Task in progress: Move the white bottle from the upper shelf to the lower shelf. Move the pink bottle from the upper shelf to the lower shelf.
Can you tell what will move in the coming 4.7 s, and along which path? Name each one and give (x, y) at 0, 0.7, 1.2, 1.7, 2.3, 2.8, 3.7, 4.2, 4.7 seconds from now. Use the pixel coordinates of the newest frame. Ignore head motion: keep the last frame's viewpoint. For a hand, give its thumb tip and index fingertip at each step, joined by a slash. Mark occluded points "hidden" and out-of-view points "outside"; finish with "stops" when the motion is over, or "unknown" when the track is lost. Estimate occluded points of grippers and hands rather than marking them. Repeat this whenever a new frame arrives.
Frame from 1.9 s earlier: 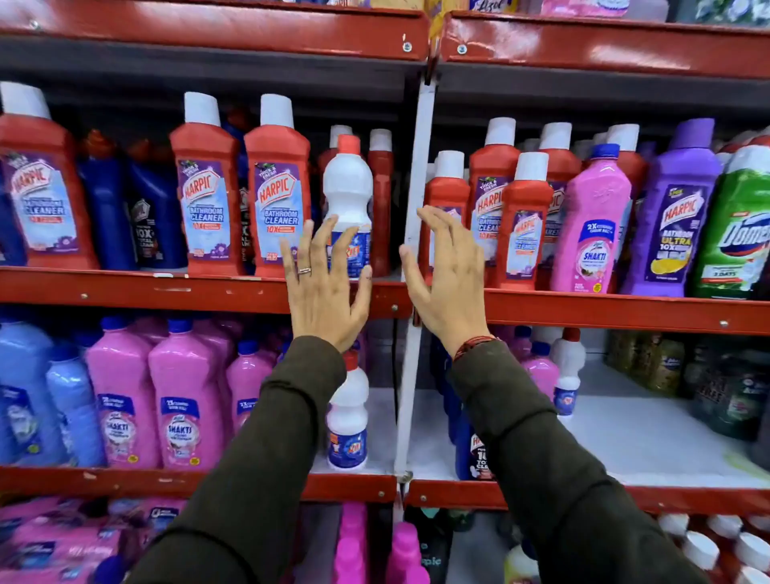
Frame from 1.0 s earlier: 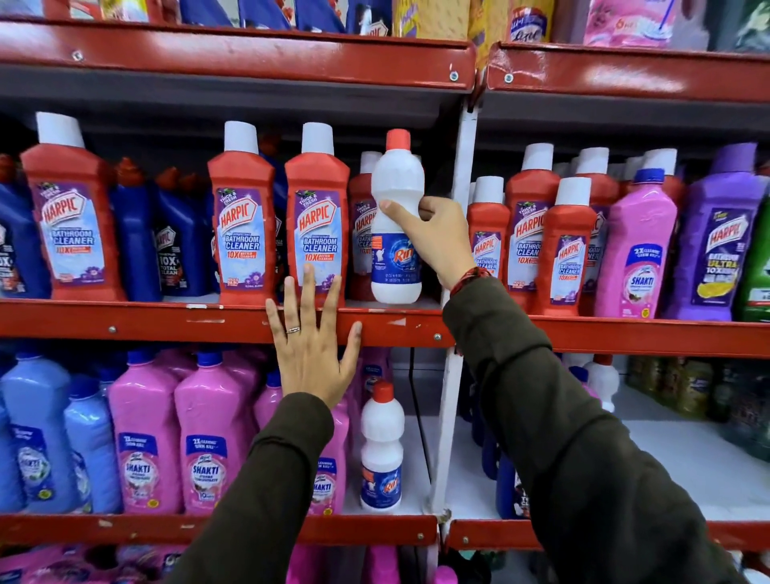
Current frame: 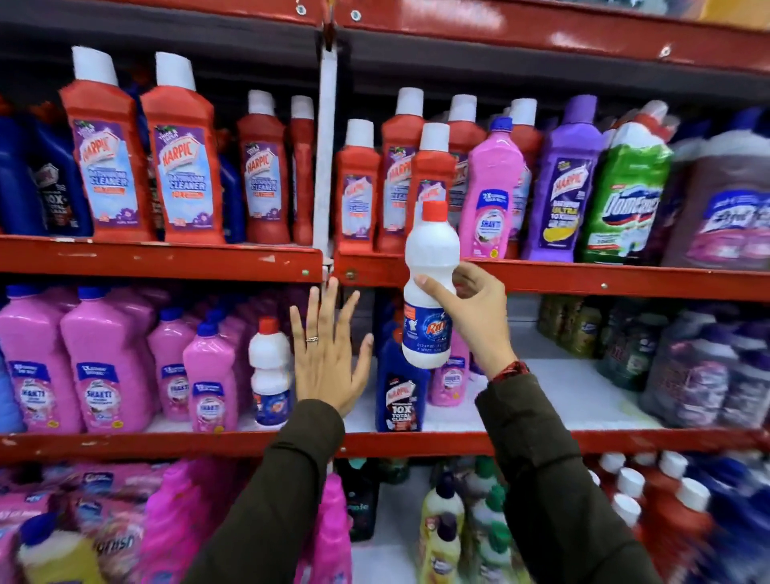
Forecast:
white bottle with red cap: (431, 287) (528, 366) (507, 354) (505, 354) stops
white bottle with red cap: (271, 373) (271, 373) (271, 373) (271, 373) (271, 373) (271, 373) (264, 369) (282, 384) (412, 394)
left hand: (364, 336)/(348, 294) (484, 420)/(468, 387) (480, 417)/(460, 385) (480, 416)/(460, 387) (458, 429)/(451, 393) (306, 438)/(302, 399) (202, 447)/(178, 422) (224, 440)/(177, 414) (365, 457)/(346, 415)
right hand: (423, 282)/(434, 271) (523, 368)/(529, 351) (503, 358)/(508, 344) (505, 360)/(511, 343) (485, 395)/(489, 371) (357, 401)/(355, 383) (259, 374)/(284, 351) (285, 386)/(313, 355) (407, 394)/(432, 362)

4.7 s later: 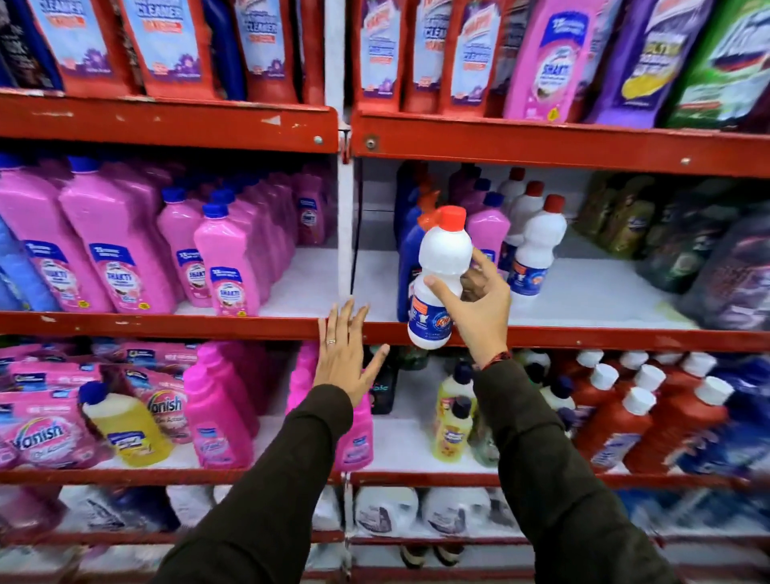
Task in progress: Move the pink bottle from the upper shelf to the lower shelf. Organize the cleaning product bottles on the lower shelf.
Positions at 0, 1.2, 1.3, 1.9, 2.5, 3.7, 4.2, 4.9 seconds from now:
white bottle with red cap: (438, 279) (558, 270) (559, 270) (566, 271) stops
pink Shakti bottle with blue cap: (553, 48) (553, 48) (553, 48) (553, 48) (564, 7) (538, 175) (498, 259) (489, 267)
left hand: (384, 344)/(364, 305) (426, 338)/(378, 306) (425, 337)/(379, 307) (438, 263)/(423, 221) (443, 152)/(424, 97) (407, 255)/(393, 209) (414, 315)/(382, 305) (411, 325)/(381, 295)
right hand: (430, 284)/(459, 250) (548, 276)/(575, 250) (547, 276)/(575, 250) (515, 226)/(543, 186) (507, 63)/outside (499, 205)/(590, 142) (467, 279)/(524, 243) (461, 290)/(512, 256)

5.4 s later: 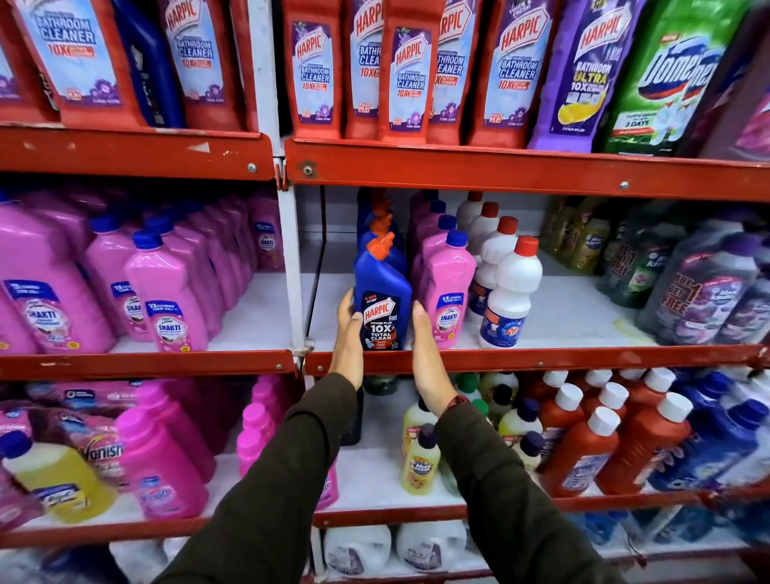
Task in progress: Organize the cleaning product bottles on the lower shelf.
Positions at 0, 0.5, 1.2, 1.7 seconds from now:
left hand: (358, 315)/(359, 290) (372, 311)/(358, 291) (439, 288)/(435, 278) (451, 293)/(438, 277)
right hand: (408, 302)/(406, 297) (417, 305)/(410, 302) (489, 294)/(461, 288) (492, 298)/(473, 284)

